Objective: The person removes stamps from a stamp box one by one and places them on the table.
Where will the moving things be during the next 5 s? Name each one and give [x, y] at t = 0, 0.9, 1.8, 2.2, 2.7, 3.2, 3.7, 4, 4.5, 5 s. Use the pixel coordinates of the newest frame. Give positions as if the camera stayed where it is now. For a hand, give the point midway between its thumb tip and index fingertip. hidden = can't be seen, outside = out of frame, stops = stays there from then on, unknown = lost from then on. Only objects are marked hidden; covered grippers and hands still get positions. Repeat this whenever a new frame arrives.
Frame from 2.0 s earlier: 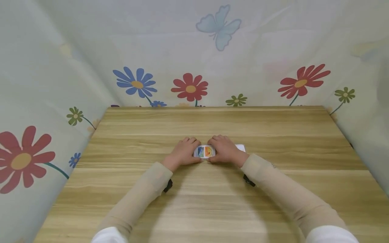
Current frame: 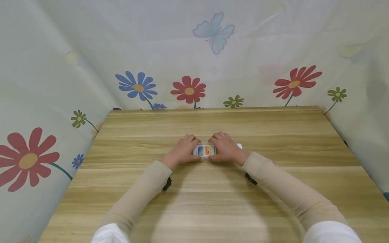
clear plastic box lid: [205, 151] [210, 162] [218, 169] stops
left hand: [198, 150] [203, 158] [210, 167] [210, 170] [210, 171] [209, 166] [205, 156] [200, 150] [199, 146] [196, 146]
right hand: [205, 149] [211, 159] [218, 168] [218, 169] [218, 169] [218, 164] [214, 152] [211, 148] [209, 145] [205, 148]

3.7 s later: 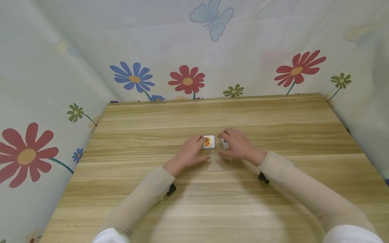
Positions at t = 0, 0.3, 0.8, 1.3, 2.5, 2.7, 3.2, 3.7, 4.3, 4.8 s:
left hand: [205, 148] [200, 142] [199, 139] [196, 138] [197, 141] [197, 140] [197, 139] [197, 139] [196, 140] [196, 136]
right hand: [214, 144] [211, 140] [209, 137] [205, 141] stops

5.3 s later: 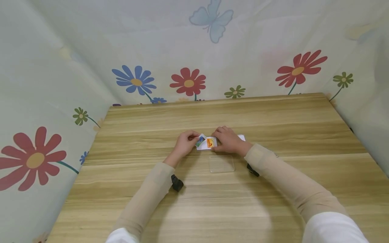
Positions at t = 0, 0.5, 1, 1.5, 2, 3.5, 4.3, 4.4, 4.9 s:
blue-green postage stamp: [200, 140] [196, 140] [191, 139] [187, 140] [186, 138] [186, 138] [184, 136] stops
left hand: [196, 136] [192, 135] [187, 134] [184, 135] [184, 133] [185, 134] [190, 132] [192, 133] [197, 135]

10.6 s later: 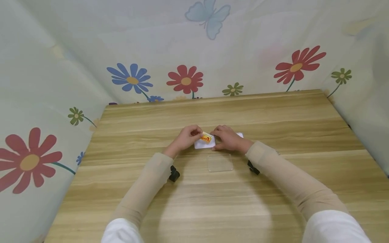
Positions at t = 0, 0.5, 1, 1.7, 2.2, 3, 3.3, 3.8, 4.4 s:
orange-yellow postage stamp: [206, 138] [205, 136] [201, 137] [193, 139] [186, 144] [182, 148] stops
left hand: [199, 135] [197, 133] [193, 135] [184, 138] [179, 143] [176, 147] [175, 146] [175, 145] [173, 144]

